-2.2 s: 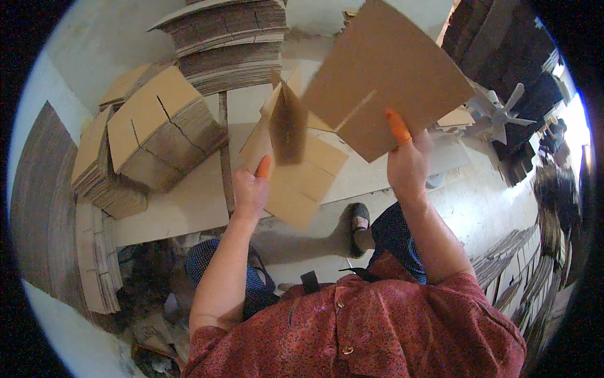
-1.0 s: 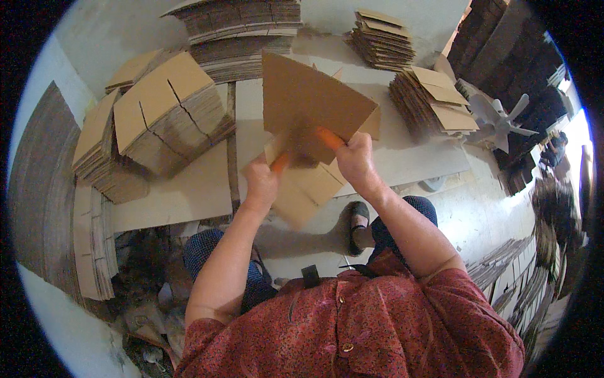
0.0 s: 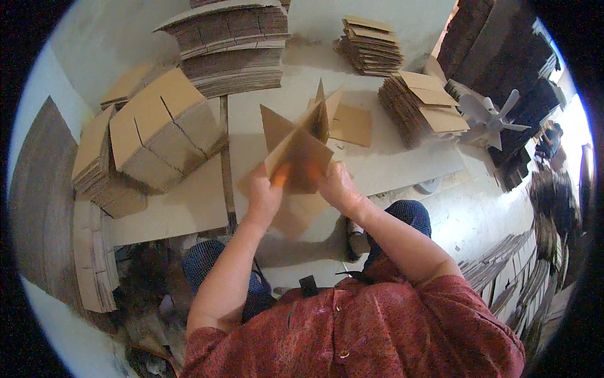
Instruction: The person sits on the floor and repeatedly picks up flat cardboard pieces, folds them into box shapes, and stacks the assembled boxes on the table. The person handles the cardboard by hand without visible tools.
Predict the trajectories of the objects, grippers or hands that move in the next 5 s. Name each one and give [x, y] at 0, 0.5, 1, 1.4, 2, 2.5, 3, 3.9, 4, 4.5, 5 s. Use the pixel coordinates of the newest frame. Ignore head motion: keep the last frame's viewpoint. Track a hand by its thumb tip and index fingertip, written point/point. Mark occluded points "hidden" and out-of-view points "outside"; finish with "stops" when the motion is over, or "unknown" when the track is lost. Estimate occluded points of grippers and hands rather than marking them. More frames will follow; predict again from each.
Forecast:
cross-shaped cardboard divider assembly: [304, 130] [295, 159] [330, 121] [437, 79] [437, 101] stops
single-slot cardboard sheet: [296, 149] [307, 150] [332, 127] hidden hidden hidden hidden hidden hidden hidden hidden
two-slot cardboard sheet: [294, 203] [294, 203] [294, 203] [302, 187] [262, 166] [260, 168] [271, 171] [271, 171] [271, 171] [271, 171] [274, 182]
single-slot cardboard sheet: [345, 124] [345, 124] [345, 124] [345, 124] [347, 115] [358, 160] [448, 132] [416, 109] [419, 107] [402, 125] [418, 143]
single-slot cardboard sheet: hidden hidden hidden hidden hidden hidden hidden [298, 100] [297, 96] [317, 105] [317, 105]
left hand: [286, 168]/[280, 153] [314, 188]/[306, 143] [325, 199]/[318, 161] [333, 252]/[331, 204] [281, 219]/[277, 189] [291, 222]/[283, 187] [318, 181]/[298, 155] [261, 106]/[264, 115] [262, 98]/[260, 109] [298, 146]/[295, 148] [293, 216]/[279, 190]
right hand: [309, 172]/[314, 170] [330, 132]/[317, 132] [362, 144]/[355, 125] [437, 101]/[434, 84] [337, 148]/[345, 130] [357, 210]/[356, 186] [402, 133]/[400, 135] [387, 136]/[382, 136] [388, 134]/[383, 134] [365, 144]/[353, 143] [371, 149]/[366, 145]

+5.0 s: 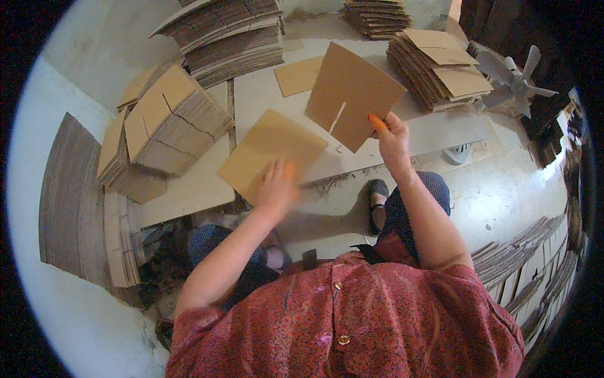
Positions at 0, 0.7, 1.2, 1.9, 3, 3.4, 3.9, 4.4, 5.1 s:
two-slot cardboard sheet: [272, 156] [277, 159] [261, 150] [235, 121] [256, 125] [252, 127] [256, 149] [271, 153] [275, 154]
single-slot cardboard sheet: [352, 96] [318, 103] [296, 114] [264, 105] [284, 111] [283, 110] [288, 91] [294, 72] [290, 72]
single-slot cardboard sheet: [298, 76] [298, 76] [298, 76] [302, 70] [356, 139] [371, 157] [287, 72] [271, 111] [275, 113]
left hand: [301, 189]/[287, 163] [284, 146]/[284, 147] [262, 125]/[269, 128] [246, 174]/[244, 168] [264, 168]/[263, 160] [271, 168]/[266, 159] [279, 170]/[278, 160] [283, 173]/[281, 162] [286, 170]/[284, 160]
right hand: [373, 116]/[368, 112] [343, 133]/[341, 122] [325, 134]/[324, 128] [331, 84]/[331, 76] [369, 160]/[368, 171] [387, 171]/[386, 169] [327, 122]/[323, 117] [317, 135]/[314, 134] [310, 138]/[307, 129]

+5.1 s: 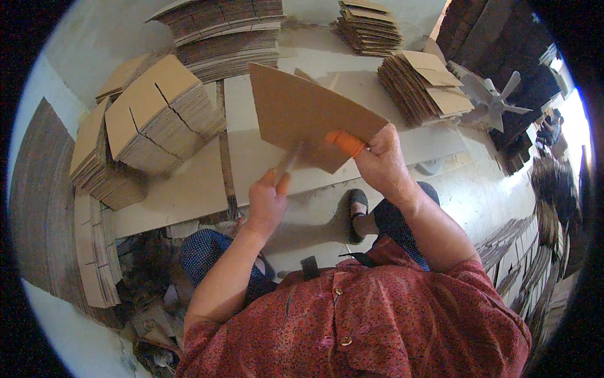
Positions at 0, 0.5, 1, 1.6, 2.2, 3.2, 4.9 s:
two-slot cardboard sheet: [291, 159] [292, 159] [307, 159] [299, 150] [319, 123] [454, 12] [437, 78]
single-slot cardboard sheet: [307, 77] [329, 79] [336, 85] [340, 96] [344, 109] hidden hidden
single-slot cardboard sheet: [311, 115] [314, 116] [316, 119] [323, 118] [317, 144] hidden hidden
left hand: [287, 177]/[285, 167] [290, 177]/[290, 165] [294, 179]/[294, 168] [292, 172]/[290, 169] [300, 170]/[294, 155] [334, 199]/[331, 175] [133, 166]/[147, 160]
right hand: [333, 144]/[329, 135] [340, 133]/[339, 132] [344, 139]/[343, 137] [349, 142]/[343, 137] [332, 160]/[335, 152] [458, 80]/[458, 52] [240, 97]/[238, 106]

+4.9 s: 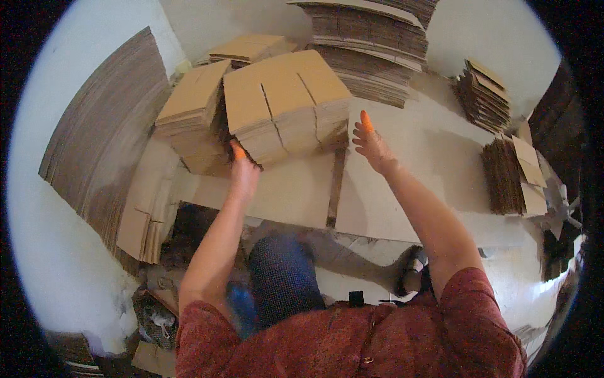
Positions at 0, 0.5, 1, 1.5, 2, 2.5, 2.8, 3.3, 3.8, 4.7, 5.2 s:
stack of two-slot cardboard sheets: [286, 106] [315, 107] [321, 102] [321, 102] [321, 102] [321, 102] [321, 102] [321, 102] [321, 102] [303, 101] [301, 104]
stack of single-slot cardboard sheets: [195, 115] [195, 115] [208, 119] [213, 130] [241, 174] [273, 188] [268, 185] [355, 211] [427, 157] [415, 131] [407, 128]
left hand: [238, 141]/[251, 141] [267, 143]/[276, 147] [196, 161]/[191, 163] [225, 186]/[218, 183] [265, 253]/[262, 244] [198, 202]/[215, 200] [223, 180]/[234, 179] [306, 248]/[309, 233] [397, 194]/[392, 188] [369, 167]/[370, 149] [249, 129]/[243, 125]
right hand: [369, 125]/[359, 129] [382, 133]/[378, 136] [268, 166]/[273, 158] [246, 155]/[262, 150] [299, 199]/[309, 185] [344, 206]/[354, 189] [345, 219]/[352, 206] [414, 224]/[405, 217] [480, 170]/[470, 169] [467, 140]/[447, 135] [438, 136]/[423, 135]

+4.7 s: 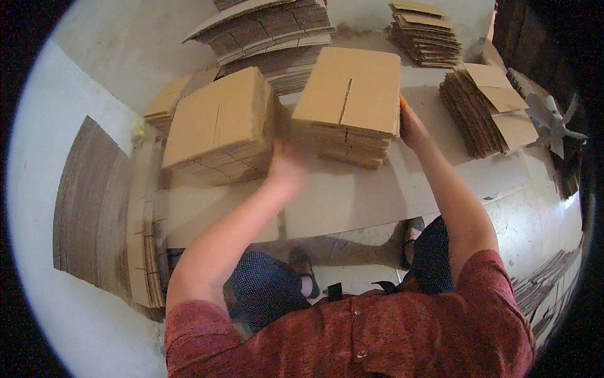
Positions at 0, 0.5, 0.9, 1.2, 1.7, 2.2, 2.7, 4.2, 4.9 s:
stack of two-slot cardboard sheets: [224, 128] [223, 131] [220, 131] [205, 141] [199, 142] [199, 142] [199, 142] [199, 142] [209, 139]
stack of single-slot cardboard sheets: [347, 104] [338, 105] [313, 112] [282, 117] [274, 109] [286, 89] [289, 94] stops
single-slot cardboard sheet: hidden hidden hidden hidden hidden hidden [287, 67] [383, 181] [358, 191]
left hand: [312, 161]/[308, 142] [186, 175]/[184, 172] [184, 168]/[188, 166] [184, 188]/[185, 189] [290, 199]/[274, 182] [307, 152]/[291, 137] [280, 97]/[280, 88] [201, 196]/[191, 182] [273, 179]/[272, 168]
right hand: [403, 91]/[384, 94] [368, 101]/[356, 105] [351, 100]/[335, 105] [323, 100]/[310, 104] [320, 112]/[315, 111] [328, 97]/[335, 97] [343, 157]/[342, 155] [408, 203]/[403, 197] [384, 211]/[380, 208]

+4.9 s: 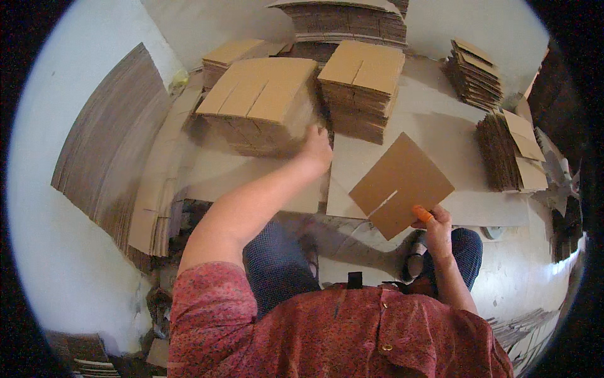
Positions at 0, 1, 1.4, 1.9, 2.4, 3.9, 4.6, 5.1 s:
stack of two-slot cardboard sheets: [264, 104] [253, 102] [261, 99] [264, 104] [240, 137] [241, 126] stops
single-slot cardboard sheet: [401, 186] [411, 178] [415, 176] [424, 169] [424, 169] [434, 202] [462, 191] [460, 189]
two-slot cardboard sheet: hidden hidden hidden hidden hidden [339, 187] [359, 193] [358, 184]
left hand: [319, 158]/[319, 149] [323, 132]/[320, 123] [306, 168]/[305, 161] [213, 128]/[226, 131] [222, 199]/[221, 201] [351, 200]/[334, 151] [337, 222]/[337, 204] [355, 183]/[346, 176]
right hand: [419, 209]/[415, 207] [428, 200]/[423, 199] [440, 188]/[436, 185] [304, 142]/[320, 133] [295, 139]/[300, 130] [456, 214]/[450, 211] [473, 221]/[469, 215] [469, 218]/[468, 211]

